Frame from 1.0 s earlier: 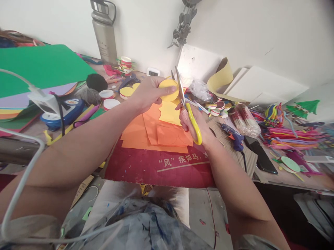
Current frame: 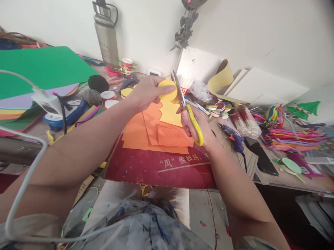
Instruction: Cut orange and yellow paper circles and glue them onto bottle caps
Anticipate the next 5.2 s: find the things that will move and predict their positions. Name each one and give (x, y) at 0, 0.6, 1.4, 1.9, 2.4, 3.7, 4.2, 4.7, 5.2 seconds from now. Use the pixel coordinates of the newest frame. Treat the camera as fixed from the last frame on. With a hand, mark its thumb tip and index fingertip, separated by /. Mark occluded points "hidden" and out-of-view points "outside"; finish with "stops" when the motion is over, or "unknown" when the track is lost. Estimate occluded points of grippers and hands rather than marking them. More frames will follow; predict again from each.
yellow-handled scissors: (188, 111) (187, 111) (186, 112) (186, 112) (184, 112) (182, 119) stops
yellow paper circle: (168, 91) (167, 92) (163, 93) (166, 96) (165, 97) (150, 122) stops
yellow paper offcut: hidden hidden hidden (154, 111) (154, 111) (161, 106) (160, 103) (159, 92) (161, 74)
left hand: (179, 90)/(172, 94) (176, 94)/(171, 96) (172, 96)/(169, 96) (175, 99)/(170, 101) (174, 100)/(171, 101) (155, 116)/(154, 115) (152, 115)/(148, 111) (157, 102)/(153, 102) (175, 91)/(162, 91)
right hand: (181, 110)/(179, 118) (180, 109)/(181, 119) (176, 112)/(181, 120) (179, 112)/(180, 119) (174, 113)/(181, 120) (185, 113)/(184, 115) (193, 106)/(189, 108) (225, 115)/(225, 106) (203, 124)/(202, 109)

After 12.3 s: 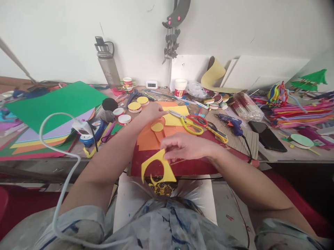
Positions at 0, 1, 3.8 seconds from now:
yellow-handled scissors: (185, 121) hidden (186, 109)
yellow paper sheet: (176, 115) (176, 115) (154, 65)
left hand: (168, 112)/(160, 118) (171, 122)/(166, 115) (164, 84)/(161, 84)

